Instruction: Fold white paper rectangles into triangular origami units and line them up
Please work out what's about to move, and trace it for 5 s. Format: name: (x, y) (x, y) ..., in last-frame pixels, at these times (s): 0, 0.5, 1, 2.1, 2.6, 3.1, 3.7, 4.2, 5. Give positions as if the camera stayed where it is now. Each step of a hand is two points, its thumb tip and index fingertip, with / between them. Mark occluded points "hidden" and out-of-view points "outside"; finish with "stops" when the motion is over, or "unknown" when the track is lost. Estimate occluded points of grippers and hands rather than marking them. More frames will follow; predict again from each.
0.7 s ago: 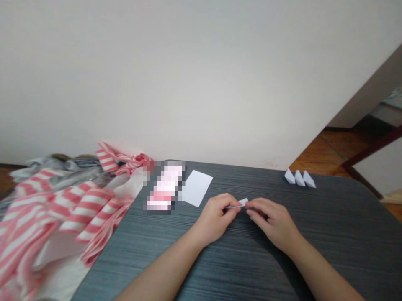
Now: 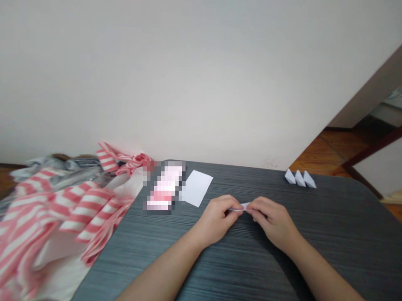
folded white paper: (243, 207) (240, 209) (238, 207) (236, 209) (236, 209) (234, 209) stops
left hand: (241, 211)/(246, 215) (242, 215)/(244, 203) (240, 212)/(245, 216) (241, 211)/(243, 217) stops
right hand: (250, 210)/(245, 214) (253, 210)/(247, 216) (247, 211)/(246, 204) (246, 212)/(245, 221) (247, 212)/(244, 216) (250, 212)/(244, 219) (248, 216)/(243, 228) stops

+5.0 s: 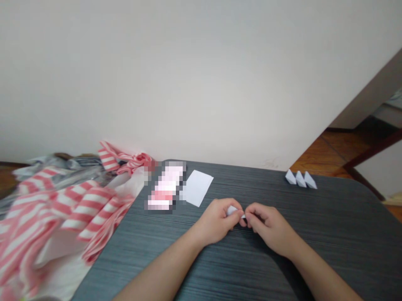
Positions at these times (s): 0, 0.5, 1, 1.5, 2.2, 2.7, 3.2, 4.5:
folded white paper: (234, 212) (234, 211) (235, 210) (242, 204) (242, 211) (243, 214) (245, 216) (243, 212)
left hand: (243, 214)/(244, 220) (243, 214)/(244, 220) (243, 210)/(244, 215) (240, 203)/(241, 213) (238, 202)/(241, 199) (242, 211)/(246, 208) (246, 215)/(251, 212) (246, 220)/(247, 211)
right hand: (246, 216)/(245, 226) (246, 217)/(246, 227) (248, 215)/(248, 225) (253, 211)/(256, 220) (254, 214)/(259, 224) (251, 208)/(250, 215) (246, 213)/(247, 214) (246, 217)/(242, 208)

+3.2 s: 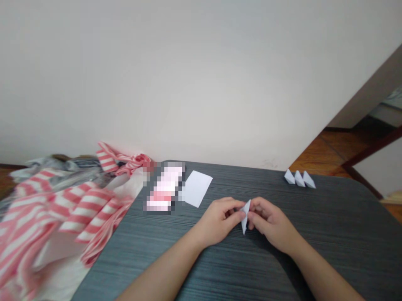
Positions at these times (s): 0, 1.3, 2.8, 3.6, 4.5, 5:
folded white paper: (245, 216) (243, 212) (241, 208) (242, 214) (236, 215) (230, 221)
left hand: (246, 215)/(251, 212) (246, 220)/(247, 211) (243, 214)/(243, 210) (245, 218)/(239, 225) (222, 215)/(224, 211) (189, 198)/(174, 183)
right hand: (246, 213)/(247, 214) (246, 217)/(242, 208) (248, 215)/(243, 202) (247, 213)/(245, 216) (237, 217)/(243, 229) (231, 224)/(237, 234)

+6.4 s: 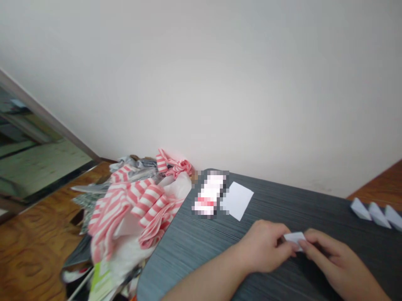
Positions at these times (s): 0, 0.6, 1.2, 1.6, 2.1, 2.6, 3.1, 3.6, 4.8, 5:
folded white paper: (295, 240) (297, 245) (296, 237) (304, 233) (306, 235) (305, 239) (305, 242) (308, 232) (306, 240) (304, 239)
left hand: (298, 250)/(294, 253) (296, 251)/(291, 254) (296, 243)/(294, 251) (305, 237)/(305, 247) (309, 232)/(309, 243) (305, 231)/(301, 245) (305, 231)/(305, 244) (303, 227)/(305, 244) (307, 231)/(308, 241) (304, 228)/(304, 240)
right hand: (299, 244)/(301, 256) (303, 242)/(299, 247) (301, 241)/(305, 258) (313, 236)/(318, 251) (313, 236)/(322, 253) (312, 239)/(319, 253) (311, 241)/(318, 256) (318, 235)/(322, 249) (312, 241)/(320, 259) (313, 242)/(309, 242)

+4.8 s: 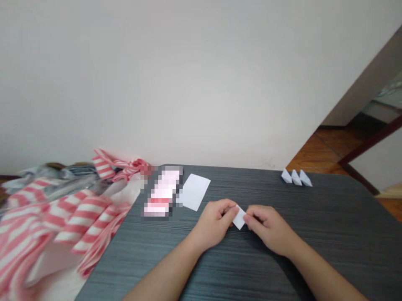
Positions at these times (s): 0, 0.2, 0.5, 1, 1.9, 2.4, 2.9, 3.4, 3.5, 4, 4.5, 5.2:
left hand: (239, 209)/(241, 217) (237, 207)/(239, 217) (238, 208)/(239, 220) (239, 209)/(242, 220) (244, 217)/(247, 215) (241, 213)/(244, 218) stops
right hand: (244, 216)/(250, 230) (245, 217)/(243, 217) (243, 223)/(240, 222) (245, 217)/(243, 224) (248, 210)/(249, 217) (248, 210)/(249, 216) (247, 213)/(244, 213) (247, 211)/(251, 221) (248, 211)/(252, 222) (246, 211)/(249, 218) (248, 210)/(252, 218) (246, 212)/(253, 224)

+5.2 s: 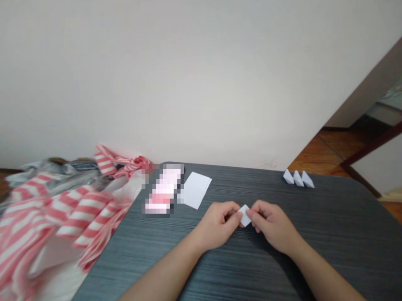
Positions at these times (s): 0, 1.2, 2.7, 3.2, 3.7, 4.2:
left hand: (243, 214)/(244, 224) (238, 207)/(240, 221) stops

